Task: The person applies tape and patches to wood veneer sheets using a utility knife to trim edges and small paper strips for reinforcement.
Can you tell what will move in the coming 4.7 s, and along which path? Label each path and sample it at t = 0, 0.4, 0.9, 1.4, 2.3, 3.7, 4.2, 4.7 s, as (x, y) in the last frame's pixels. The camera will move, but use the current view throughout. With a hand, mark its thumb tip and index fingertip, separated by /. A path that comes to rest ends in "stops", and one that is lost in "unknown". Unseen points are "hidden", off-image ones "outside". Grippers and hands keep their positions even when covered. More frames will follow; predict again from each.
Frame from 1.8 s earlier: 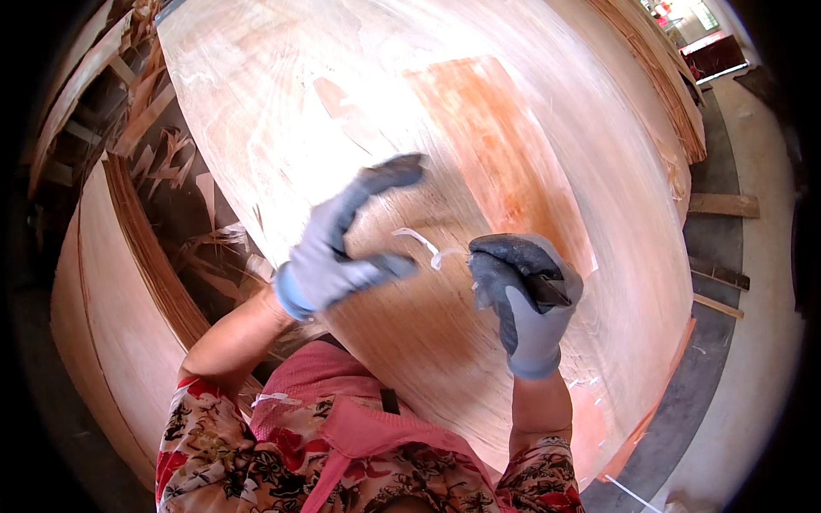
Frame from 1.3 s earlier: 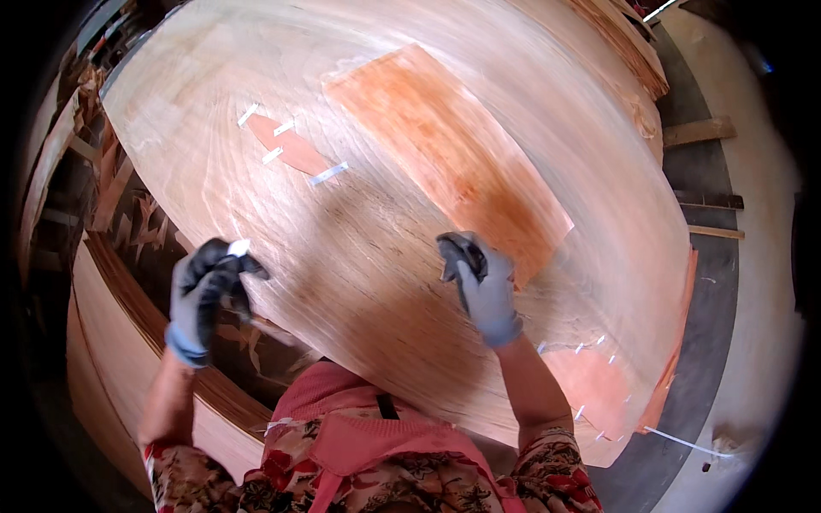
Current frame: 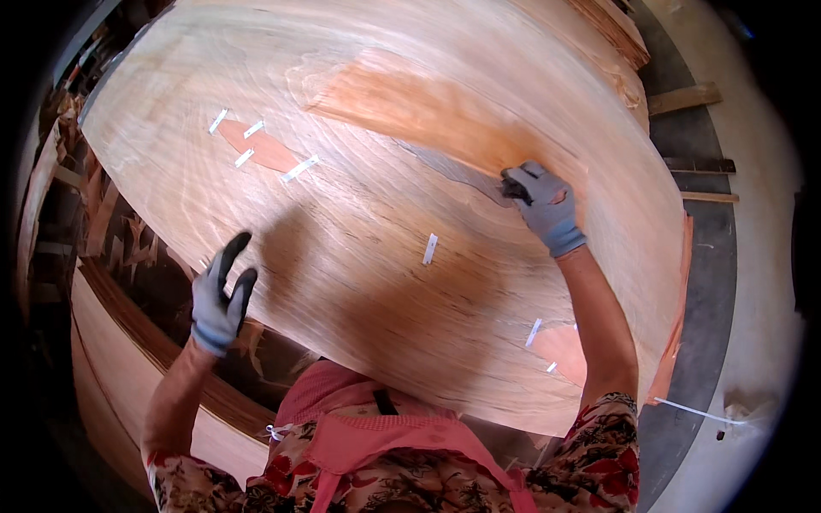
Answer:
black utility knife: (513, 189) (543, 206) (552, 258) (596, 238) (369, 105) (492, 235) (565, 262) (432, 114)
orange veneer patch: (430, 118) (449, 158) (463, 157) (453, 155) (456, 170) stops
left hand: (249, 269)/(242, 234) (325, 137)/(313, 103) (359, 107)/(354, 75) (363, 113)/(354, 79) (355, 112)/(351, 76) (425, 151)/(417, 121) (422, 153)/(416, 123) (435, 155)/(423, 126)
right hand: (515, 197)/(508, 177) (533, 205)/(535, 197) (543, 255)/(547, 236) (580, 244)/(584, 230) (388, 117)/(374, 101) (514, 251)/(492, 228) (576, 272)/(560, 252) (456, 119)/(430, 104)

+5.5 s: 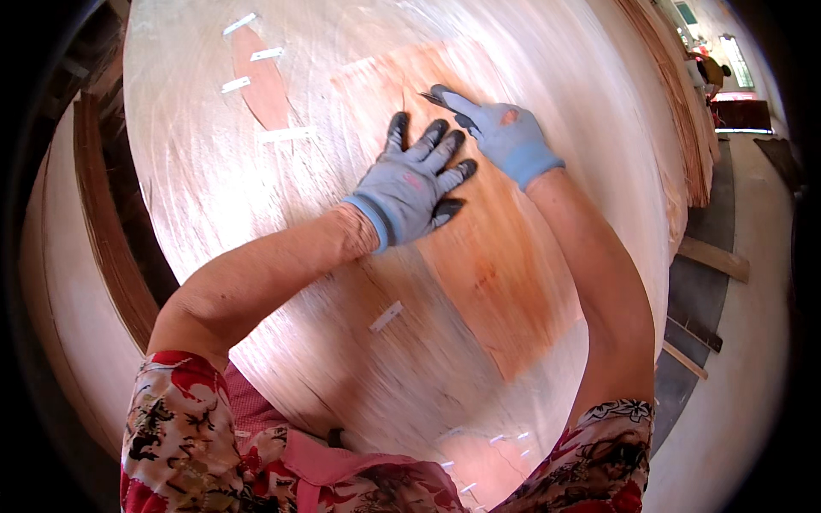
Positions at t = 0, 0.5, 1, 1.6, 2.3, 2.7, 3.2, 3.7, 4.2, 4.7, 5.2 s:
black utility knife: (445, 104) (528, 233) (515, 342) (540, 371) (577, 263) (448, 451) (503, 260) stops
large orange veneer offcut: hidden hidden hidden hidden hidden (451, 195) (372, 245) (180, 252) (119, 187) hidden hidden
small triangular veneer scrap: hidden hidden hidden hidden hidden hidden hidden hidden (505, 367) (499, 351) (544, 434)
left hand: (459, 201)/(469, 160) (453, 190)/(466, 153) (450, 186)/(464, 151) (451, 187)/(470, 153) (447, 189)/(463, 152) (458, 197)/(459, 167) (464, 202)/(482, 147) (246, 144)/(237, 89) (150, 286)/(152, 282) (363, 282)/(392, 255) (435, 231)/(454, 205)
right hand: (480, 119)/(440, 91) (537, 251)/(527, 218) (512, 362)/(521, 334) (532, 388)/(555, 364) (562, 269)/(565, 272) (435, 446)/(431, 423) (515, 273)/(510, 281) (505, 282)/(504, 283) (518, 348)/(530, 337) (494, 368)/(514, 356) (539, 447)/(561, 448)

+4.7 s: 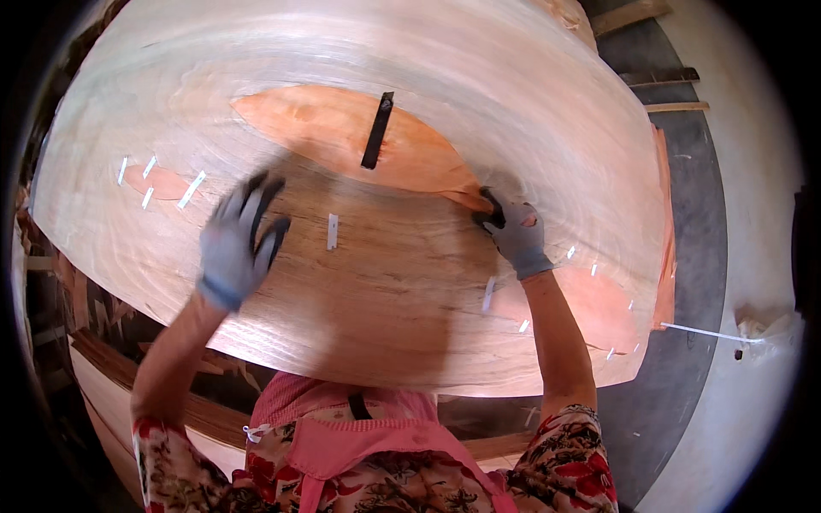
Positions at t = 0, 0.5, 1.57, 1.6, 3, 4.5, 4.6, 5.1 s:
small triangular veneer scrap: (472, 201) (593, 240) stops
white perforated paper tape strip: (253, 432) (253, 432) (257, 440) (258, 440) (143, 184) (193, 158) stops
left hand: (275, 218)/(276, 185) (309, 155)/(306, 130) (265, 442)/(268, 421) (265, 443)/(269, 422) (188, 142)/(195, 148) (215, 141)/(227, 153) (219, 144)/(227, 155) (210, 143)/(222, 151)
right hand: (479, 217)/(488, 194) (598, 253)/(618, 237) (407, 267)/(386, 256) (406, 268)/(385, 257) (283, 112)/(277, 100) (259, 119)/(251, 96) (257, 121)/(247, 101) (260, 116)/(248, 108)

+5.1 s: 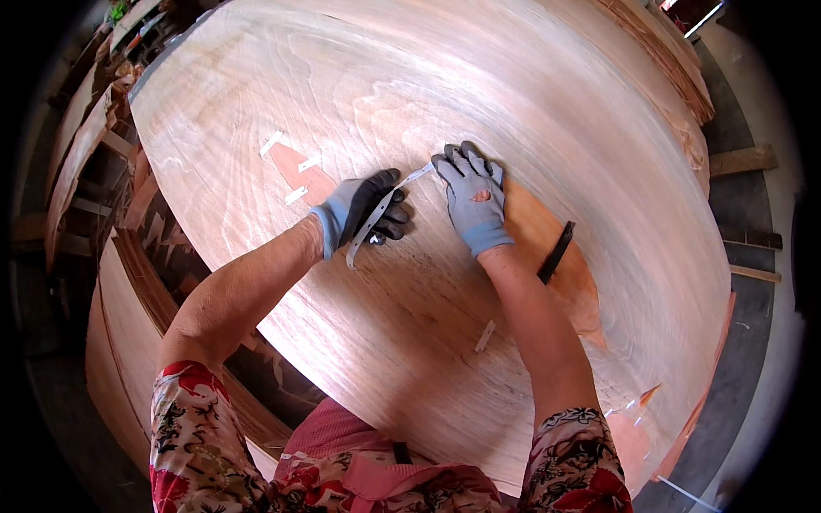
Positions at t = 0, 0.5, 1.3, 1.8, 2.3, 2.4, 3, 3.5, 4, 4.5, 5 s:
white perforated paper tape strip: (387, 201) (382, 200) (332, 169) (344, 236) (423, 313) (433, 322) (539, 344) (580, 365) (618, 402) (581, 362) (571, 353)
left hand: (396, 182)/(405, 198) (389, 195)/(393, 206) (313, 171)/(316, 173) (329, 238)/(345, 237) (390, 318)/(413, 329) (404, 326)/(431, 334) (478, 340)/(490, 330) (509, 348)/(508, 358) (580, 417)/(601, 382) (559, 374)/(553, 379) (554, 366)/(549, 372)
right hand: (449, 177)/(438, 160) (448, 179)/(431, 167) (443, 182)/(428, 165) (461, 175)/(469, 136) (508, 295)/(507, 245) (513, 305)/(525, 257) (618, 343)/(655, 297) (650, 363)/(681, 319) (660, 416)/(700, 349) (614, 343)/(634, 303) (606, 330)/(637, 289)

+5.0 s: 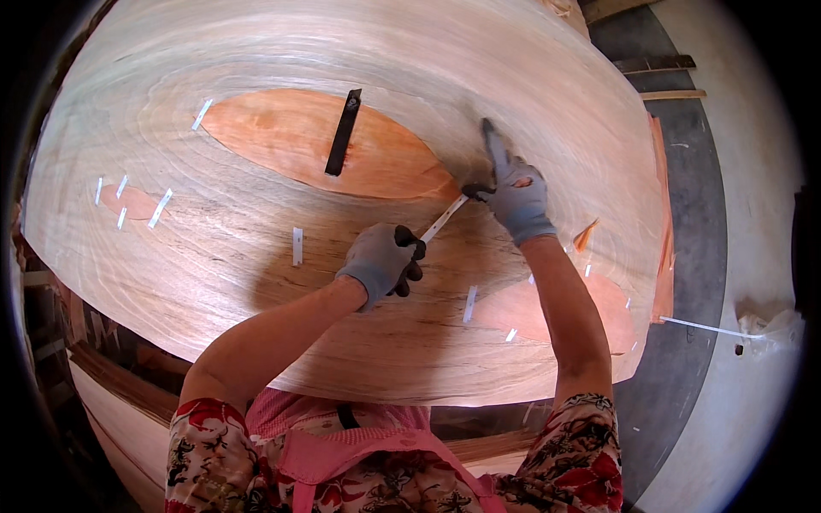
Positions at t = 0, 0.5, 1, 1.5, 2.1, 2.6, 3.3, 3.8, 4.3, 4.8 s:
white perforated paper tape strip: (439, 224) (438, 229) (282, 199) (261, 214) (260, 123) (309, 109) (349, 118) (417, 132) (404, 143) (356, 103)
left hand: (417, 246)/(419, 256) (425, 247)/(422, 256) (292, 207)/(298, 210) (280, 217)/(293, 216) (278, 134)/(280, 148) (325, 111)/(326, 127) (351, 134)/(350, 146) (406, 138)/(402, 153) (399, 149)/(395, 164) (341, 106)/(342, 120)
right hand: (481, 184)/(490, 123) (481, 237)/(470, 200) (475, 223)/(472, 182) (335, 211)/(308, 166) (337, 186)/(327, 142) (344, 137)/(335, 110) (448, 144)/(457, 114) (432, 162)/(438, 124) (418, 169)/(415, 138) (396, 180)/(398, 146)

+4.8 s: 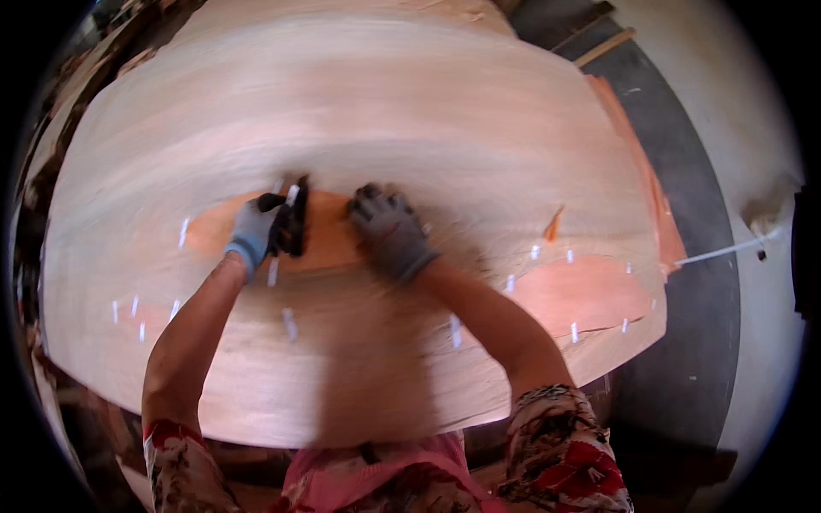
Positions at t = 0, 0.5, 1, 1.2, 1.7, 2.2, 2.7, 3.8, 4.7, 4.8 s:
black utility knife: (299, 215) (299, 215) (299, 215) (299, 215) (299, 215) (321, 215) (419, 182) (467, 180) (478, 167) (430, 158)
white perforated paper tape strip: (293, 195) (341, 262) (350, 273) (349, 284) stops
left hand: (291, 195)/(297, 205) (349, 255)/(351, 269) (351, 250)/(341, 269) (342, 286)/(327, 295) (154, 308)/(131, 294) (145, 274)/(128, 258) (149, 270)/(132, 252) (135, 312)/(113, 304) (133, 295)/(108, 289) (133, 305)/(107, 302)
right hand: (361, 240)/(352, 211) (382, 283)/(376, 249) (371, 279)/(369, 248) (377, 277)/(374, 246) (341, 241)/(339, 208) (317, 218)/(321, 183) (415, 188)/(415, 165) (469, 184)/(461, 165) (476, 160)/(466, 146) (427, 147)/(417, 131)

